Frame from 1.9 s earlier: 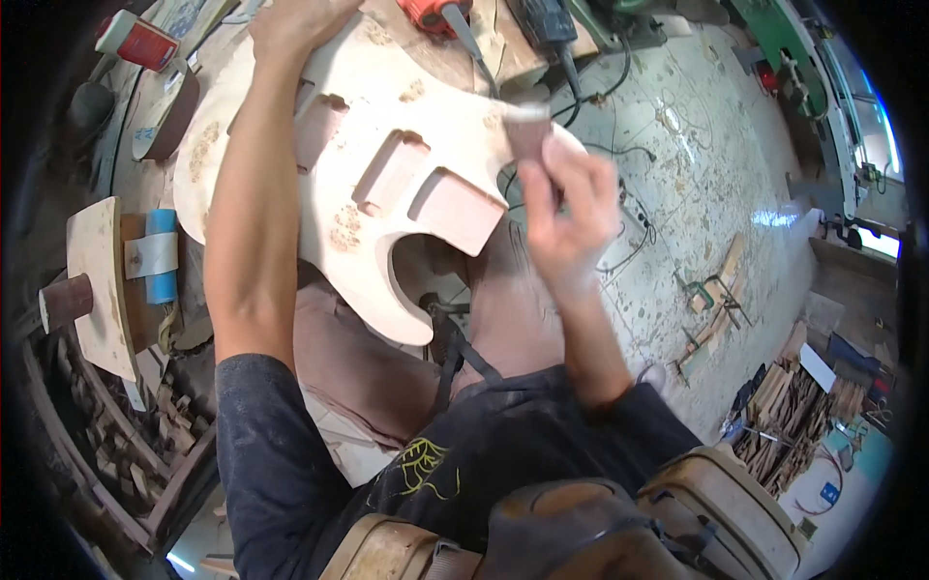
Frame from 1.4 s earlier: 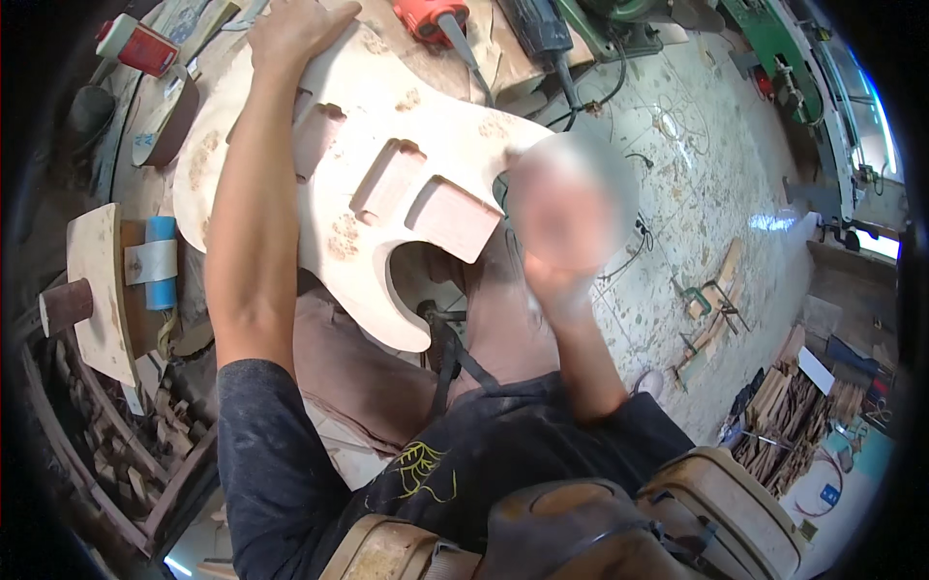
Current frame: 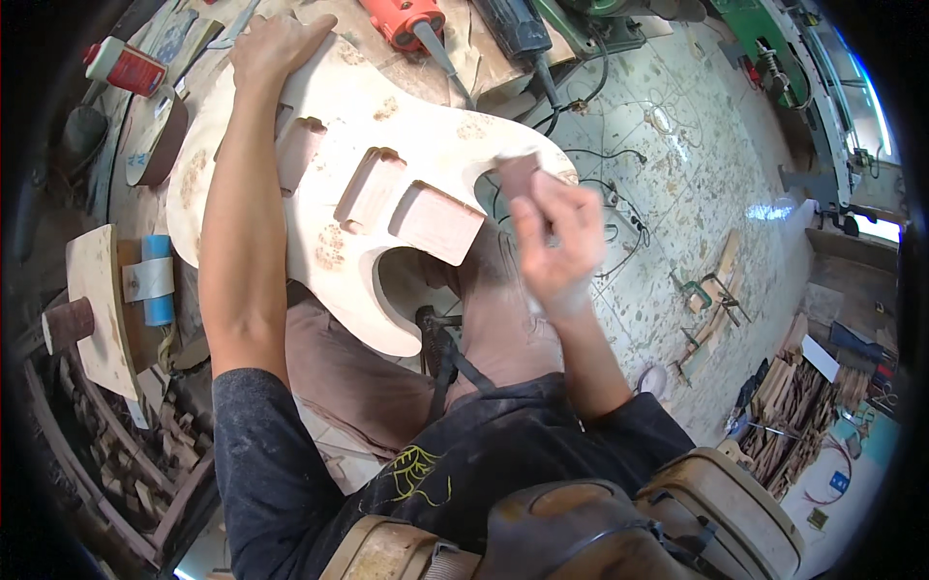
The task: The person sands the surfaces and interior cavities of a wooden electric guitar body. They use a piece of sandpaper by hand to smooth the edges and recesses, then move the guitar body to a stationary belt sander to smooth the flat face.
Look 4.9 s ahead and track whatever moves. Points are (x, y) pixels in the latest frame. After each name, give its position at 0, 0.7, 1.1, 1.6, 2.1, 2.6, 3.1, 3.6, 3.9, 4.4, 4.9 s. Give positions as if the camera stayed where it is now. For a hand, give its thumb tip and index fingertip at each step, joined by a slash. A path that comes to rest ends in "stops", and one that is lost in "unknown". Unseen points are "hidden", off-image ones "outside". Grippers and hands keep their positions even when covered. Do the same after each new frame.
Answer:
pale wooden electric guitar body: (324, 167) (334, 164) (339, 159) (337, 162) (335, 157) (338, 156) (336, 152) (331, 152) stops
white pipe wrapped in brown sandpaper: (531, 203) (509, 202) (515, 190) (503, 199) (489, 185) (488, 178) (481, 163) (475, 163) (482, 165) (473, 166) (471, 168)
left hand: (325, 25)/(288, 23) (330, 11)/(284, 2) (342, 13)/(300, 18) (336, 16)/(298, 13) (335, 13)/(304, 9) (345, 11)/(321, 0) (330, 9)/(305, 10) (336, 11)/(320, 4) (334, 6)/(311, 9) (335, 9)/(312, 3) (340, 3)/outside
right hand: (520, 202)/(536, 180) (499, 202)/(512, 173) (514, 182)/(528, 155) (498, 200)/(504, 170) (492, 199)/(492, 169) (486, 189)/(484, 159) (480, 181)/(481, 150) (475, 179)/(468, 145) (482, 185)/(481, 153) (477, 184)/(469, 159) (471, 187)/(463, 160)

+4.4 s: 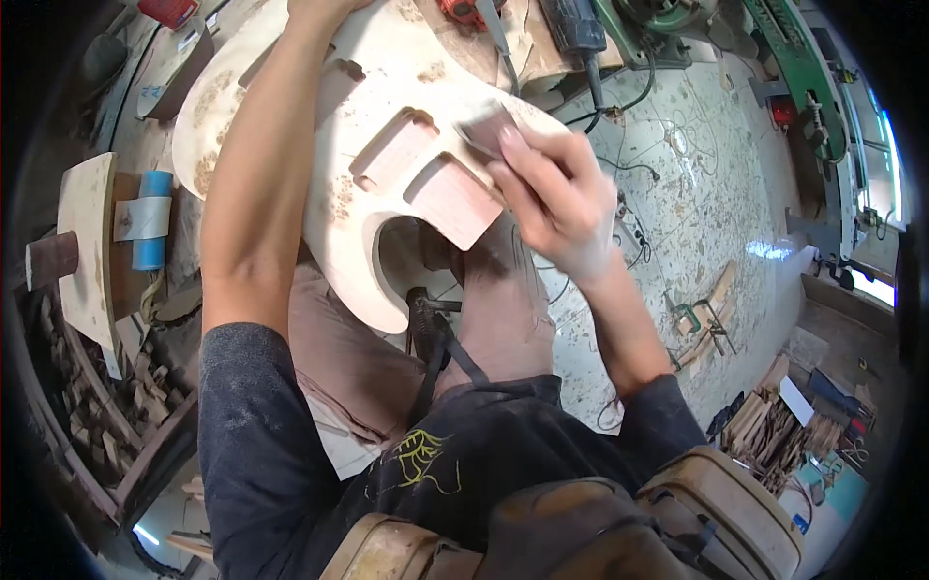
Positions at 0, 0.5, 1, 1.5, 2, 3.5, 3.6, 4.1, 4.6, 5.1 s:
white pipe wrapped in brown sandpaper: (511, 154) (510, 155) (513, 160) (518, 156) (562, 191) (558, 147) (542, 181) (569, 168) (624, 293) (618, 325)
left hand: outside outside outside outside outside outside outside outside (495, 115)/(472, 56) (534, 151)/(486, 84)
right hand: (511, 173)/(510, 145) (504, 174)/(504, 146) (507, 180)/(507, 148) (508, 169)/(518, 135) (542, 196)/(565, 174) (544, 153)/(566, 134) (530, 184)/(549, 166) (561, 170)/(586, 153) (634, 266)/(647, 256) (633, 306)/(637, 296)

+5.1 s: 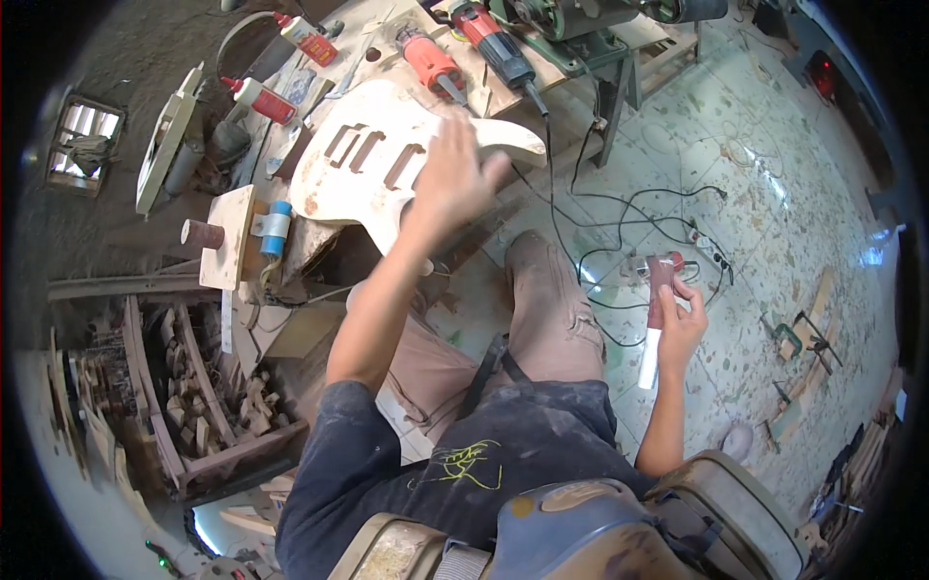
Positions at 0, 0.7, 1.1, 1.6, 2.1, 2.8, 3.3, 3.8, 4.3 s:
pale wooden electric guitar body: (380, 157) (380, 157) (380, 157) (385, 171) (370, 199) (383, 205) (396, 208) (391, 172) (379, 169)
white pipe wrapped in brown sandpaper: (658, 313) (639, 318) (639, 317) (640, 320) (616, 305) (607, 299) (611, 293) (624, 295) (547, 278)
left hand: (502, 156)/(466, 125) (521, 181)/(473, 133) (546, 183)/(546, 200) (490, 182)/(516, 179) (423, 255)/(464, 237) (502, 277)/(504, 267) (526, 251)/(523, 229) (534, 171)/(549, 179) (507, 245)/(538, 236)
right hand: (665, 288)/(672, 281) (644, 292)/(650, 282) (645, 289)/(650, 282) (644, 294)/(646, 290) (613, 273)/(618, 268) (602, 267)/(606, 265) (614, 258)/(614, 256) (632, 254)/(626, 250) (544, 260)/(547, 229)

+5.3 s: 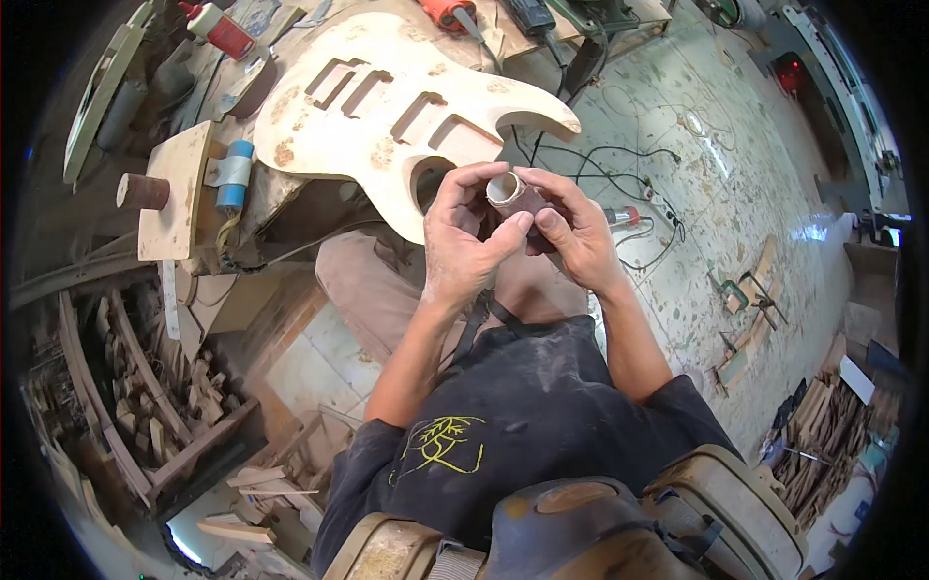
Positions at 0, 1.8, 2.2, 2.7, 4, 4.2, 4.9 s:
pale wooden electric guitar body: (383, 101) (406, 138) (409, 139) (407, 139) (411, 131) (411, 130) (405, 123)
white pipe wrapped in brown sandpaper: (523, 207) (532, 145) (532, 148) (520, 127) (524, 129) (527, 130) (516, 103)
left hand: (525, 217)/(501, 162) (406, 12)/(396, 18) (405, 16)/(387, 19) (405, 18)/(388, 19) (425, 21)/(406, 19) stops
right hand: (540, 210)/(522, 172) (522, 153)/(536, 127) (519, 148)/(533, 120) (512, 142)/(526, 115) (518, 128)/(531, 118) (521, 134)/(537, 120) (507, 119)/(522, 102)

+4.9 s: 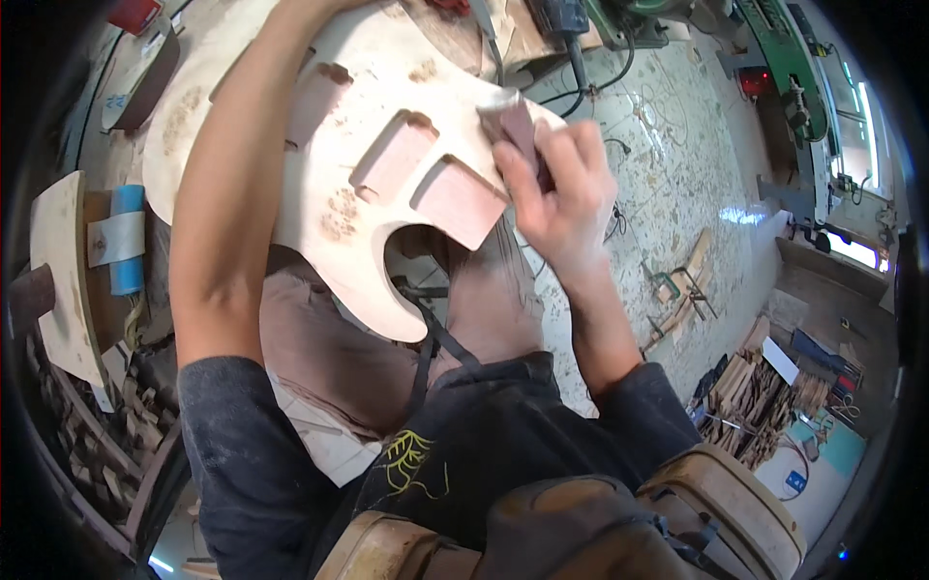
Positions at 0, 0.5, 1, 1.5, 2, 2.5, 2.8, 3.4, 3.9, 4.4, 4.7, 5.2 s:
pale wooden electric guitar body: (344, 122) (348, 126) (350, 127) (348, 113) (377, 104) (393, 100) stops
white pipe wrapped in brown sandpaper: (521, 145) (541, 159) (526, 174) (527, 175) (422, 267) (414, 237) (426, 267) (408, 232) (393, 229) (400, 233) (411, 260) (425, 262)
right hand: (505, 164)/(529, 146) (519, 169)/(544, 152) (524, 174)/(546, 160) (515, 193)/(535, 170) (411, 282)/(432, 244) (410, 261)/(421, 228) (413, 267)/(424, 234) (405, 260)/(413, 229) (401, 266)/(404, 234) (400, 268)/(403, 232) (400, 268)/(409, 231) (414, 260)/(432, 226)

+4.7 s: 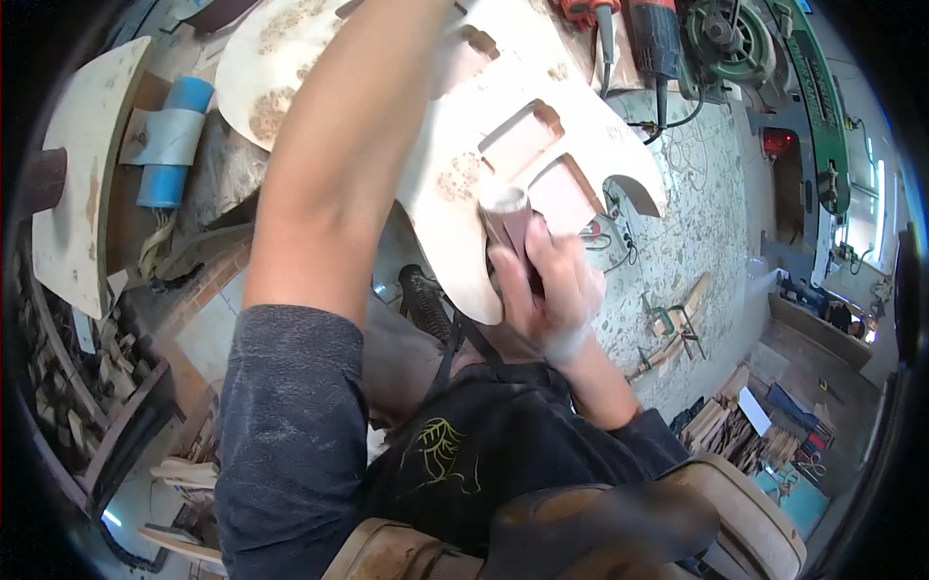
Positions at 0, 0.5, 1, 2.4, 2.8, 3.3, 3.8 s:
pale wooden electric guitar body: (478, 87) (478, 87) (470, 87) (463, 85) (463, 82) (465, 82) (456, 84)
white pipe wrapped in brown sandpaper: (515, 238) (523, 244) (508, 217) (507, 237) (516, 217) (516, 239) (506, 247)

